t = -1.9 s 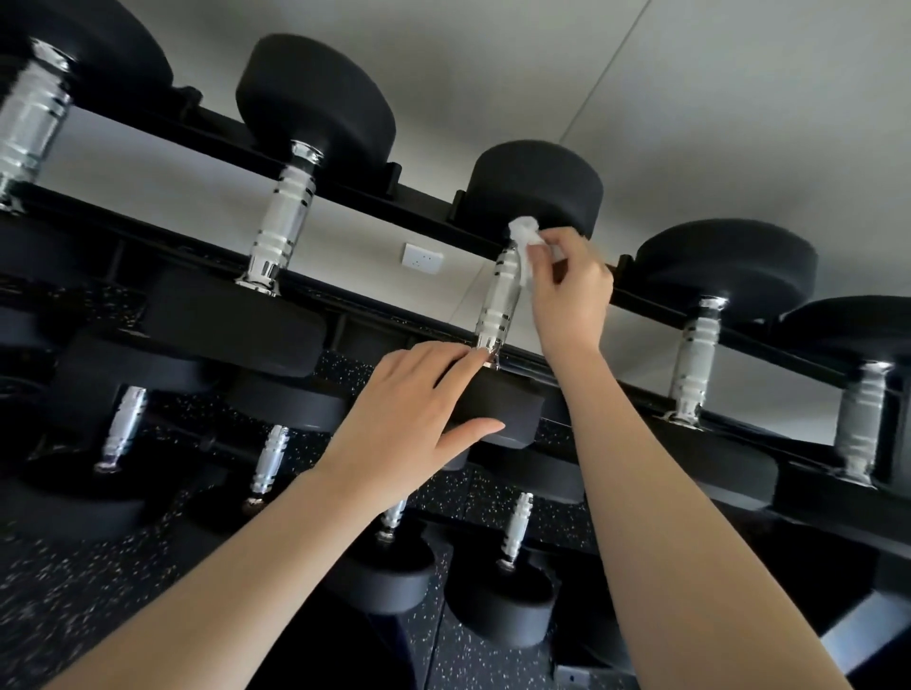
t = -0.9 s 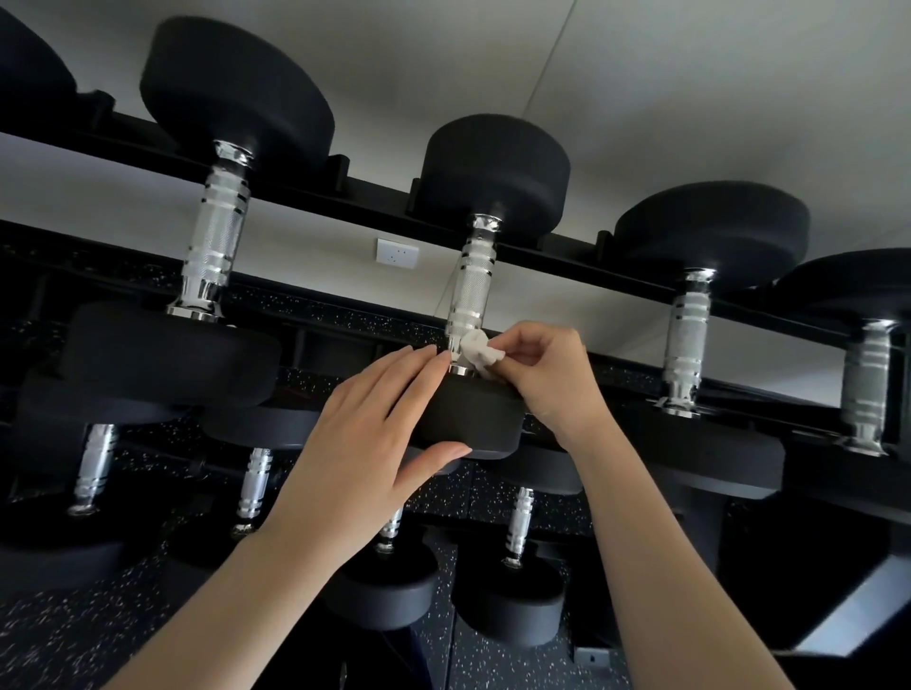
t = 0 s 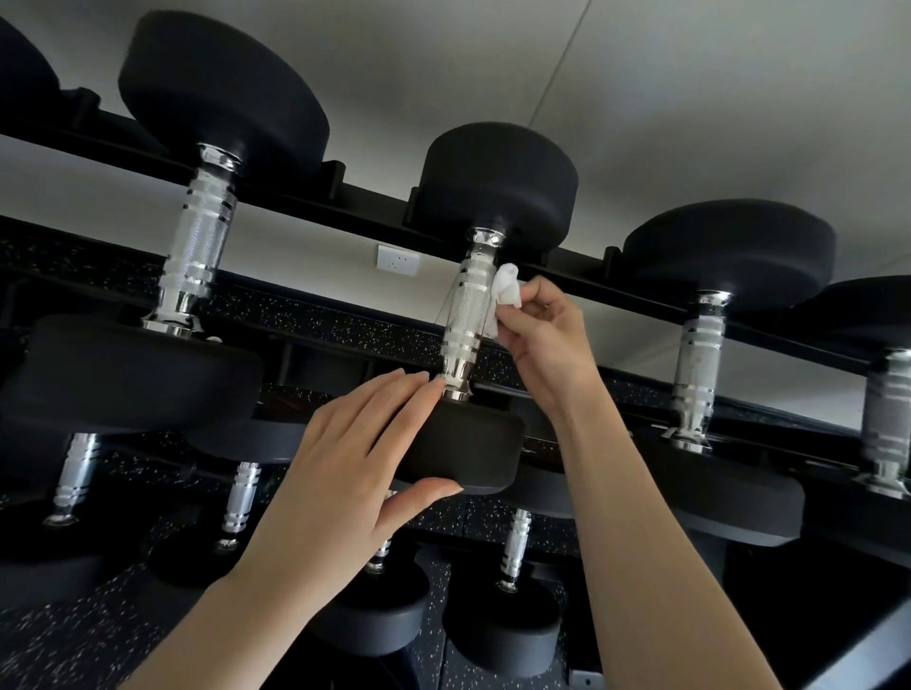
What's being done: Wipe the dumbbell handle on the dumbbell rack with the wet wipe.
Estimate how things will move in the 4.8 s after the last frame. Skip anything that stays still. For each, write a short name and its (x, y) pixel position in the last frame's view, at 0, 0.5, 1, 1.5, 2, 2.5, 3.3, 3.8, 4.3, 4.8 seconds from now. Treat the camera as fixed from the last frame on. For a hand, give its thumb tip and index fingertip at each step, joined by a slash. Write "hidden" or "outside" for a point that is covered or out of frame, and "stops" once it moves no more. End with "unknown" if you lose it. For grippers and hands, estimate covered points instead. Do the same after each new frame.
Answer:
white wet wipe: (504, 292) (486, 364) (436, 365) (423, 357) (460, 244) (471, 243) (431, 363) (451, 249) (504, 257) (499, 303)
left hand: (456, 471)/(438, 381) (458, 469)/(440, 381) (446, 480)/(421, 383) (441, 481)/(419, 385) (438, 477)/(421, 385) (438, 477)/(425, 388) (433, 481)/(409, 392) (424, 478)/(406, 388) (429, 479)/(408, 389) (445, 484)/(417, 391)
right hand: (492, 309)/(509, 307) (473, 382)/(494, 382) (445, 368)/(442, 358) (421, 355)/(425, 345) (467, 240)/(468, 236) (483, 245)/(475, 241) (418, 364)/(426, 365) (459, 243)/(460, 240) (519, 269)/(504, 263) (507, 309)/(500, 303)

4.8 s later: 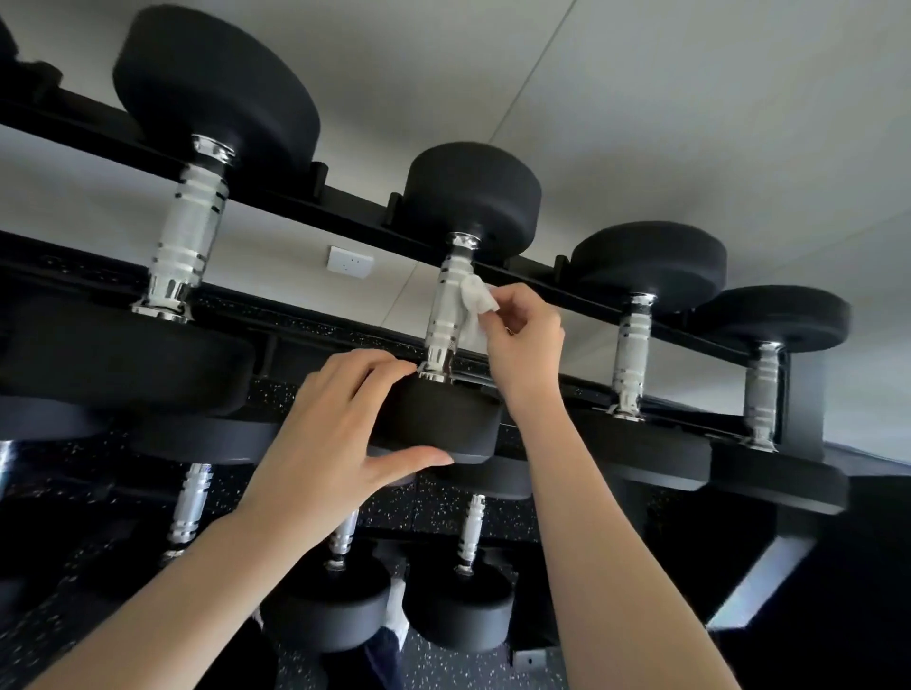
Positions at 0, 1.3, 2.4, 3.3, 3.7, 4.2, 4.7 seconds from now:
white wet wipe: (477, 299) (651, 323) (645, 391) (647, 343) (648, 399) (618, 397) (616, 330)
left hand: (448, 450)/(412, 375) (688, 463)/(637, 416) (690, 462)/(640, 416) (691, 460)/(643, 416) (693, 461)/(643, 417) (683, 465)/(633, 412) (675, 463)/(624, 414)
right hand: (483, 305)/(478, 299) (653, 330)/(658, 322) (636, 400)/(654, 394) (632, 356)/(646, 351) (639, 414)/(658, 413) (621, 401)/(621, 395) (628, 332)/(622, 328)

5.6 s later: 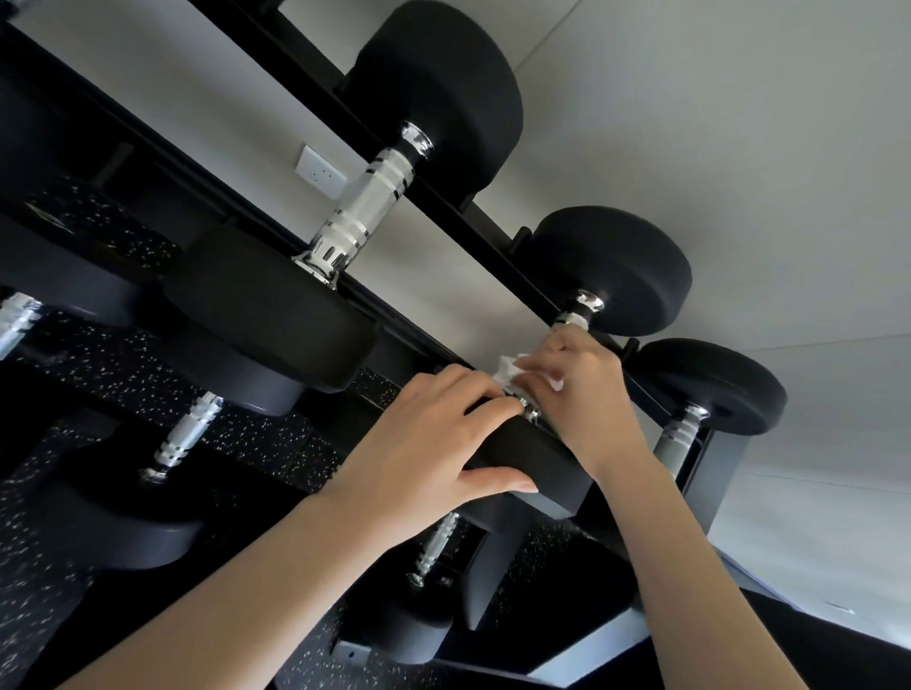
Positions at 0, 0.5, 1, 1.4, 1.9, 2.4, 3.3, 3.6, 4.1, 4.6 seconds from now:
white wet wipe: (514, 371) (527, 349) (561, 296) (589, 319) (677, 416) (749, 514) (683, 455) (671, 511) (692, 453) (685, 449)
left hand: (537, 473)/(516, 407) (532, 473)/(513, 409) (535, 474)/(517, 410) (535, 475)/(515, 408) (636, 521)/(595, 449) (705, 586)/(658, 515) (704, 588)/(676, 511) (704, 588)/(679, 513) (713, 589)/(697, 515) (709, 588)/(685, 517)
right hand: (515, 377)/(513, 364) (525, 353)/(525, 341) (571, 300)/(574, 287) (598, 328)/(590, 323) (691, 431)/(687, 421) (751, 519)/(757, 518) (686, 460)/(688, 453) (665, 509)/(683, 519) (687, 457)/(694, 453) (669, 454)/(686, 458)

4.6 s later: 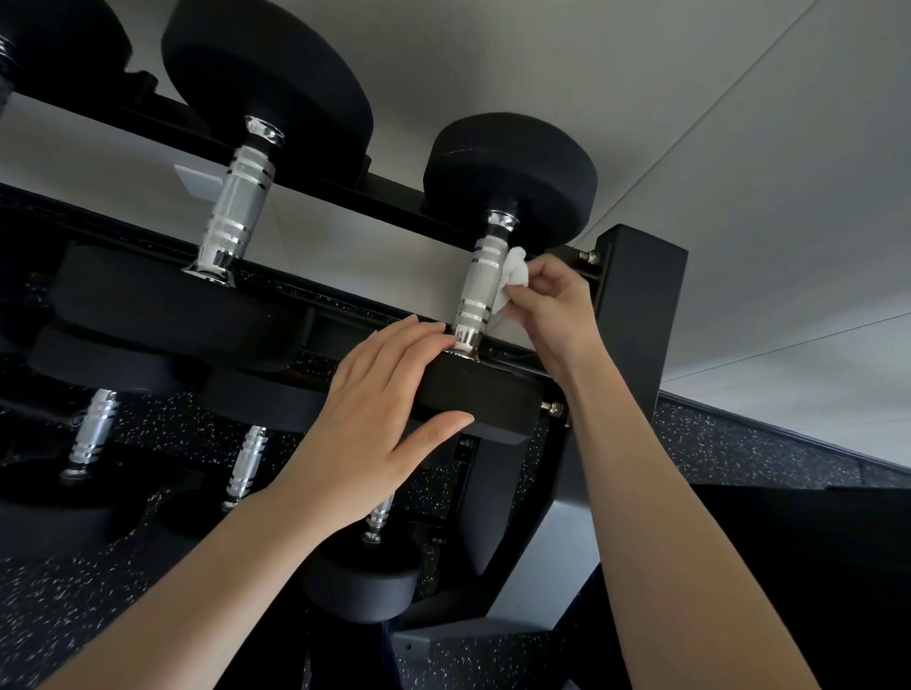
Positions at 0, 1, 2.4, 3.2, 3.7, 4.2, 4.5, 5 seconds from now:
white wet wipe: (512, 275) (507, 258) (446, 335) (462, 246) (460, 254) (459, 262) (458, 267) (494, 230)
left hand: (468, 403)/(457, 334) (470, 403)/(459, 340) (440, 413)/(430, 328) (432, 410)/(424, 339) (432, 410)/(426, 343) (438, 413)/(426, 339) (430, 411)/(425, 340) (431, 410)/(428, 339)
right hand: (503, 290)/(511, 283) (494, 278)/(506, 263) (451, 341)/(446, 335) (458, 242)/(467, 233) (456, 259)/(468, 243) (421, 322)/(432, 326) (443, 261)/(456, 251) (513, 230)/(509, 222)

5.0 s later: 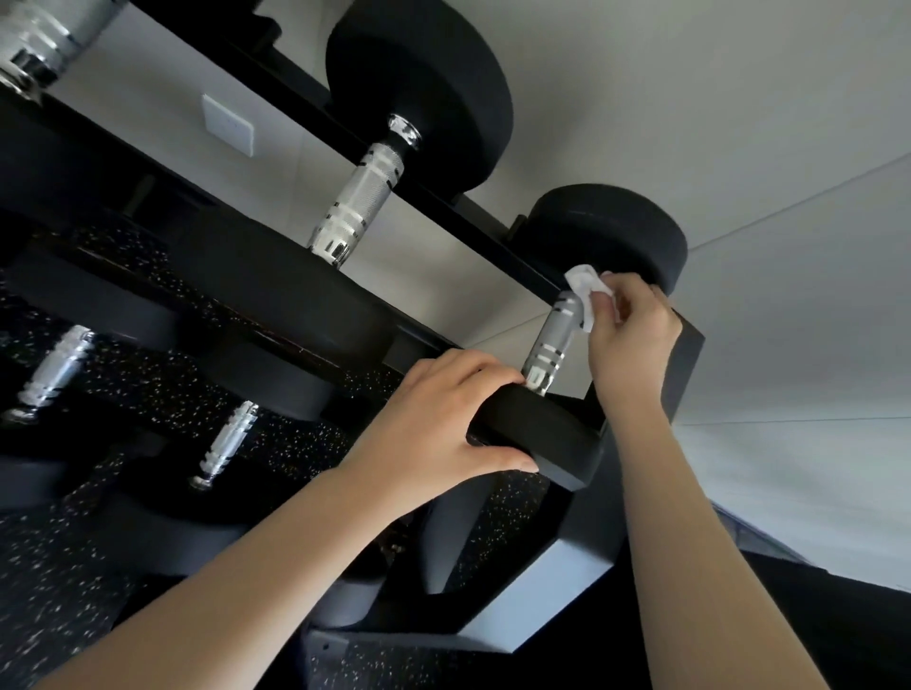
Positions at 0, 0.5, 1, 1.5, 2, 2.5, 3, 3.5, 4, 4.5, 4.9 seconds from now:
white wet wipe: (585, 287) (677, 446) (509, 616) (414, 587) (401, 515) (384, 467) (349, 533) (363, 526) (364, 527) (392, 474) (383, 469)
left hand: (540, 458)/(526, 381) (466, 520)/(440, 406) (370, 637)/(364, 537) (333, 640)/(320, 555) (330, 608)/(305, 544) (327, 604)/(308, 539) stops
right hand: (606, 294)/(600, 283) (690, 455)/(689, 444) (519, 621)/(522, 614) (423, 588)/(420, 582) (409, 519)/(408, 511) (391, 472)/(391, 461) (355, 537)/(352, 530) (360, 533)/(362, 525) (361, 530)/(366, 520) (389, 475)/(397, 472) (374, 482)/(382, 472)

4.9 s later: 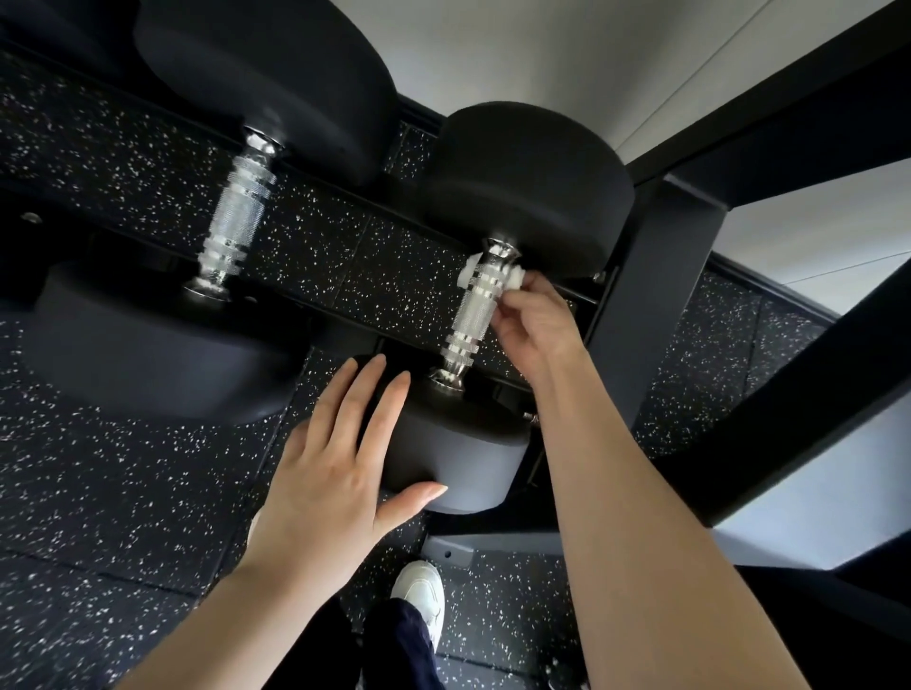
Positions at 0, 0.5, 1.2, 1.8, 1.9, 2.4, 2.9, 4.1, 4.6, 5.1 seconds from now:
white wet wipe: (501, 276) (478, 364) (443, 372) (458, 300) (479, 261) (483, 257) (478, 257) (461, 256) (421, 249) (265, 194)
left hand: (442, 462)/(393, 373) (437, 470)/(393, 373) (438, 469)/(399, 375) (437, 469)/(400, 378) (439, 469)/(402, 378) (441, 467)/(402, 377) (439, 466)/(402, 378) (437, 480)/(401, 376) (399, 448)/(362, 354) (189, 359)/(139, 281)
right hand: (488, 303)/(500, 279) (475, 376)/(486, 356) (446, 368)/(439, 359) (474, 298)/(468, 286) (491, 270)/(487, 259) (502, 269)/(492, 253) (491, 270)/(488, 250) (473, 255)/(473, 257) (431, 244)/(427, 232) (276, 185)/(268, 173)

